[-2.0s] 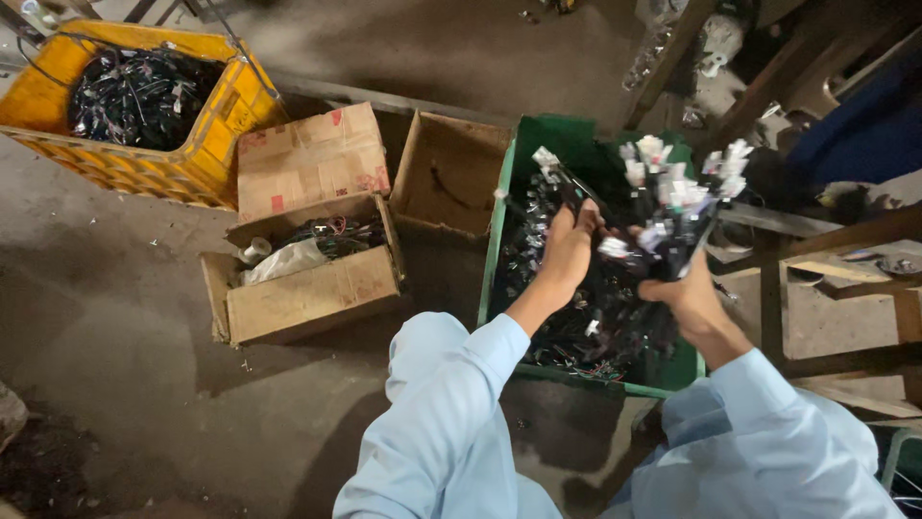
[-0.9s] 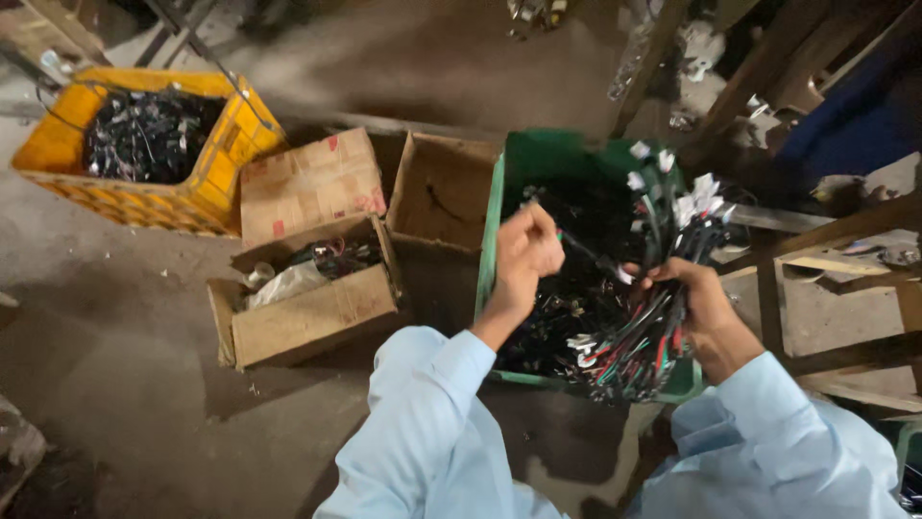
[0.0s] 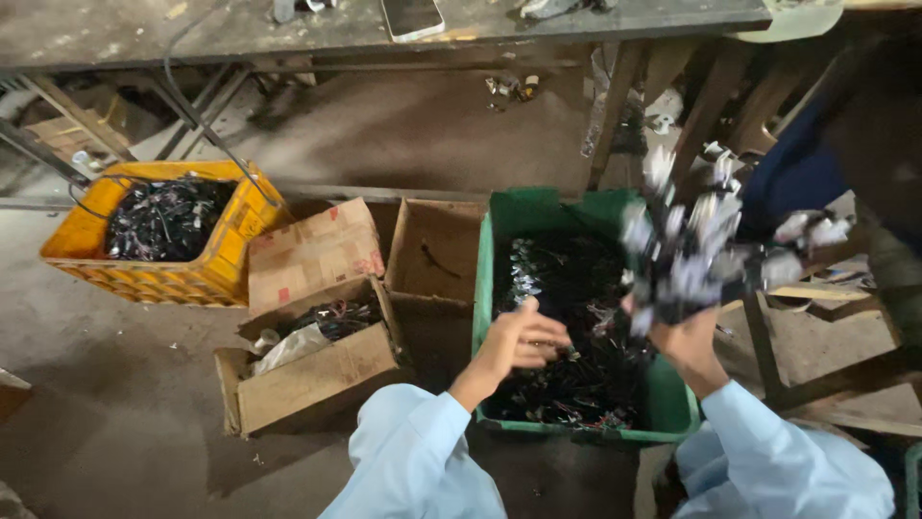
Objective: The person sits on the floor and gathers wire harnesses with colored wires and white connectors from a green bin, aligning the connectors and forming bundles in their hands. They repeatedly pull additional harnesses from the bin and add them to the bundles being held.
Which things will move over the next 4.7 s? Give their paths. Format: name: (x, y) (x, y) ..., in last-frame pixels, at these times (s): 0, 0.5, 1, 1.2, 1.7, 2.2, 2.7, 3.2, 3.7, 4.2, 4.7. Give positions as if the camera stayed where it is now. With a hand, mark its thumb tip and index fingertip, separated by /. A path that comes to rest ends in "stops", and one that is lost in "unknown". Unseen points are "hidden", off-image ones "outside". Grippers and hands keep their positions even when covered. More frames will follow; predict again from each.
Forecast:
bundle of black wire harnesses: (689, 267) (584, 364) (558, 349) (543, 334) (553, 340) (545, 331) (535, 330) (534, 327) (533, 323) (524, 322) (522, 310)
bundle of black wire harnesses: hidden hidden hidden hidden hidden (639, 316) (617, 302) (613, 310) (609, 319) (605, 327) (605, 315)
left hand: (533, 304)/(562, 331) (557, 314)/(595, 337) (573, 325)/(589, 329) (560, 321)/(568, 319) (573, 311)/(576, 317) (571, 317)/(567, 314) (558, 331)/(550, 322) (572, 292)/(585, 292) (534, 295)/(554, 292) (551, 317)/(550, 298) (558, 305)/(547, 303)
right hand: (630, 304)/(640, 287) (599, 401)/(561, 381) (592, 329)/(576, 295) (591, 323)/(587, 291) (579, 333)/(578, 320) (634, 284)/(623, 296) (609, 289)/(603, 295) (581, 310)/(573, 309) (605, 324)/(618, 329) (590, 328)/(603, 315) (585, 314)/(606, 312)

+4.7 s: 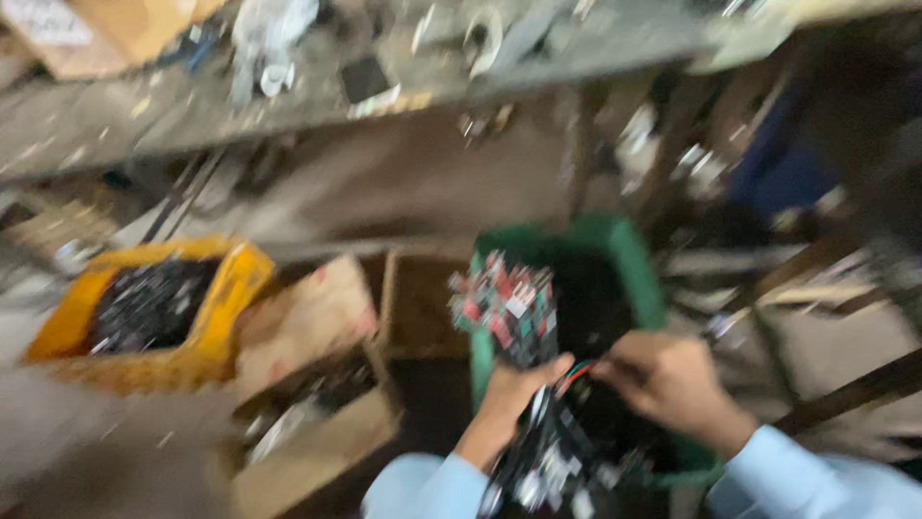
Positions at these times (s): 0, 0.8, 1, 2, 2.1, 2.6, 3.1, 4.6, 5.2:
bundle of black wire harnesses: (530, 375) (536, 369) (546, 384) (544, 381) (532, 376) (531, 353) (545, 365) (527, 378) (555, 390)
bundle of black wire harnesses: (622, 372) (635, 378) (637, 376) (632, 356) (630, 358) (626, 366) (622, 372) (647, 343) (607, 360)
left hand: (568, 365)/(556, 363) (573, 370)/(560, 352) (579, 390)/(570, 373) (585, 378)/(573, 357) (573, 368)/(557, 352) (581, 371)/(561, 357) (580, 373)/(570, 365) (551, 369)/(543, 352) (600, 406)/(579, 363)
right hand: (599, 373)/(622, 369) (611, 385)/(610, 376) (614, 379)/(602, 375) (611, 352)/(614, 353) (617, 351)/(620, 350) (593, 355)/(597, 354) (597, 357)/(601, 364) (638, 332)/(632, 350) (593, 340)/(601, 356)

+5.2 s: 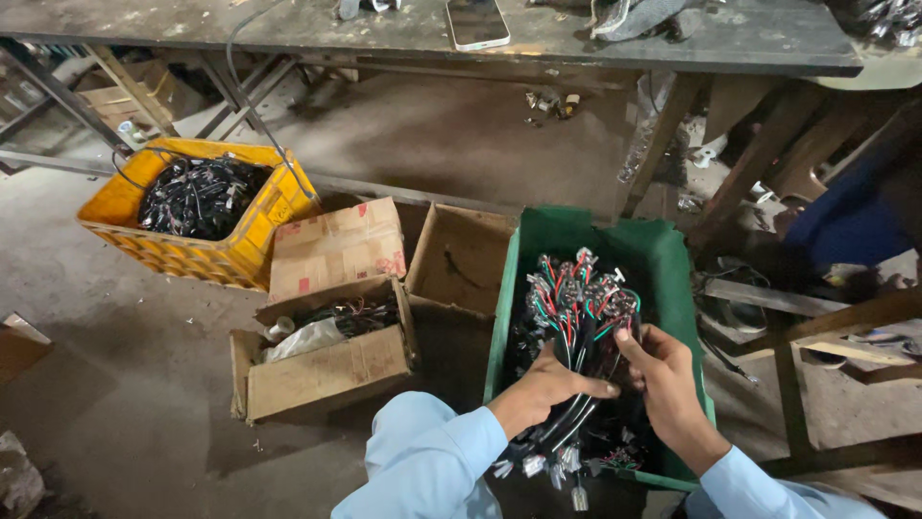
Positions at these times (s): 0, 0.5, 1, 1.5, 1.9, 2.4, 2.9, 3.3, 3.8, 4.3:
bundle of black wire harnesses: (573, 368) (551, 354) (556, 356) (552, 348) (556, 360) (564, 353) (566, 360) (574, 366) (582, 355) (573, 355)
bundle of black wire harnesses: (631, 353) (637, 372) (661, 358) (617, 370) (643, 360) (631, 365) (664, 378) (646, 385) (641, 367) (658, 382)
left hand: (614, 392)/(603, 350) (584, 341)/(576, 339) (592, 349)/(582, 346) (589, 338)/(579, 333) (584, 355)/(580, 349) (598, 347)/(588, 340) (602, 361)/(594, 354) (623, 372)/(613, 358) (626, 364)/(619, 351) (586, 351)/(595, 352)
right hand: (624, 332)/(626, 348) (643, 331)/(630, 342) (650, 356)/(664, 367) (612, 367)/(614, 384) (619, 360)/(617, 373) (637, 357)/(615, 364) (653, 343)/(650, 356) (622, 365)/(615, 366) (617, 372)/(615, 363) (645, 340)/(634, 351)

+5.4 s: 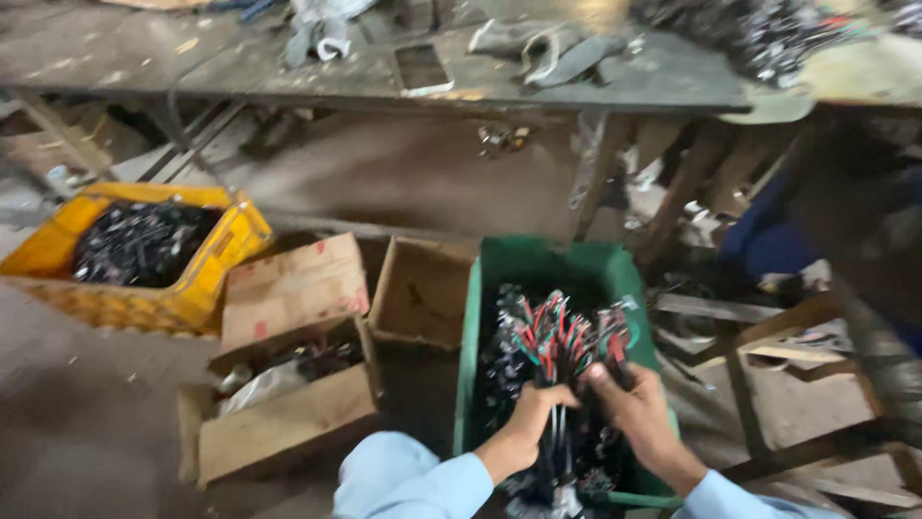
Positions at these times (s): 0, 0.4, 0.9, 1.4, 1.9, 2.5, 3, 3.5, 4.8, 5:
bundle of black wire harnesses: (555, 392) (551, 401) (556, 408) (544, 394) (535, 397) (536, 398) (537, 389) (539, 389) (509, 380) (514, 383)
bundle of black wire harnesses: (617, 382) (623, 381) (626, 390) (632, 394) (604, 400) (597, 397) (602, 399) (603, 399) (614, 391) (606, 390)
left hand: (576, 401)/(580, 394) (591, 407)/(588, 379) (583, 407)/(591, 398) (565, 392)/(564, 382) (561, 387)/(556, 379) (572, 385)/(568, 372) (541, 371)/(558, 374) (558, 376)/(563, 372) (535, 368)/(529, 364) (543, 375)/(537, 365)
right hand: (595, 371)/(587, 385) (602, 362)/(593, 377) (607, 364)/(598, 375) (613, 356)/(618, 385) (575, 385)/(570, 392) (577, 376)/(577, 393) (585, 377)/(571, 384) (569, 385)/(569, 385) (598, 374)/(593, 389) (571, 393)/(574, 380)

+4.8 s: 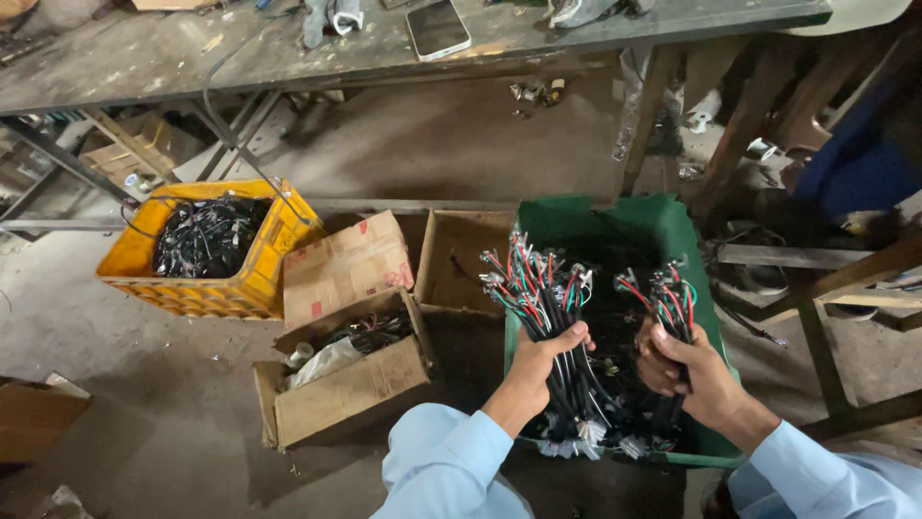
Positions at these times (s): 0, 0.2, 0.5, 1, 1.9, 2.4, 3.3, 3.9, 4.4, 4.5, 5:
bundle of black wire harnesses: (559, 343) (564, 345) (571, 346) (583, 352) (588, 361) (575, 362) (586, 361) (568, 359) (583, 357) stops
bundle of black wire harnesses: (673, 349) (665, 348) (653, 355) (656, 354) (677, 357) (714, 344) (669, 342) (792, 312) (662, 369) (671, 362) (660, 355)
left hand: (585, 330)/(579, 326) (594, 336)/(588, 326) (589, 330)/(592, 329) (615, 346)/(608, 327) (622, 364)/(621, 348) (605, 338)/(600, 336) (625, 349)/(618, 341) (598, 336)/(590, 331) (623, 346)/(614, 343) (614, 333)/(607, 334) (618, 344)/(603, 341)
right hand: (654, 332)/(649, 348) (626, 353)/(629, 340) (619, 350)/(616, 341) (624, 331)/(629, 345) (644, 336)/(641, 337) (718, 289)/(709, 307) (639, 319)/(644, 330) (756, 283)/(778, 282) (618, 371)/(619, 358) (630, 357)/(634, 344) (626, 354)/(638, 358)

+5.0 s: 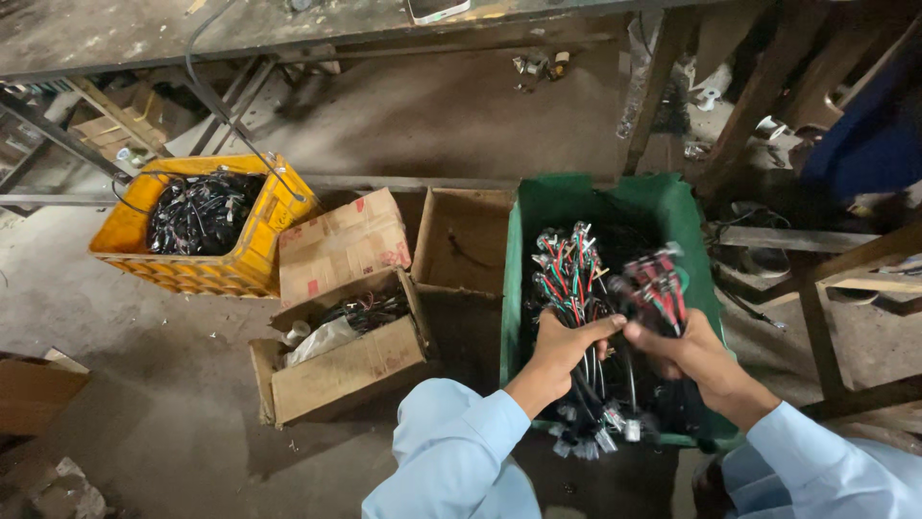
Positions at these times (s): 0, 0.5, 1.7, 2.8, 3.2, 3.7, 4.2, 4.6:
bundle of black wire harnesses: (581, 339) (596, 347) (571, 364) (574, 340) (574, 344) (591, 348) (596, 351) (606, 353)
bundle of black wire harnesses: (666, 334) (665, 338) (726, 317) (647, 338) (727, 316) (670, 343) (660, 338) (698, 328)
left hand: (623, 322)/(608, 320) (642, 343)/(626, 333) (570, 323)/(577, 316) (602, 307)/(594, 306) (590, 299)/(578, 310) (609, 323)/(611, 319) (613, 317)/(627, 318) (643, 347)/(643, 328)
right hand: (630, 333)/(642, 337) (649, 320)/(648, 305) (715, 278)/(709, 288) (612, 336)/(612, 331) (739, 264)/(723, 283) (635, 317)/(639, 321) (624, 334)/(624, 323) (669, 297)/(670, 308)

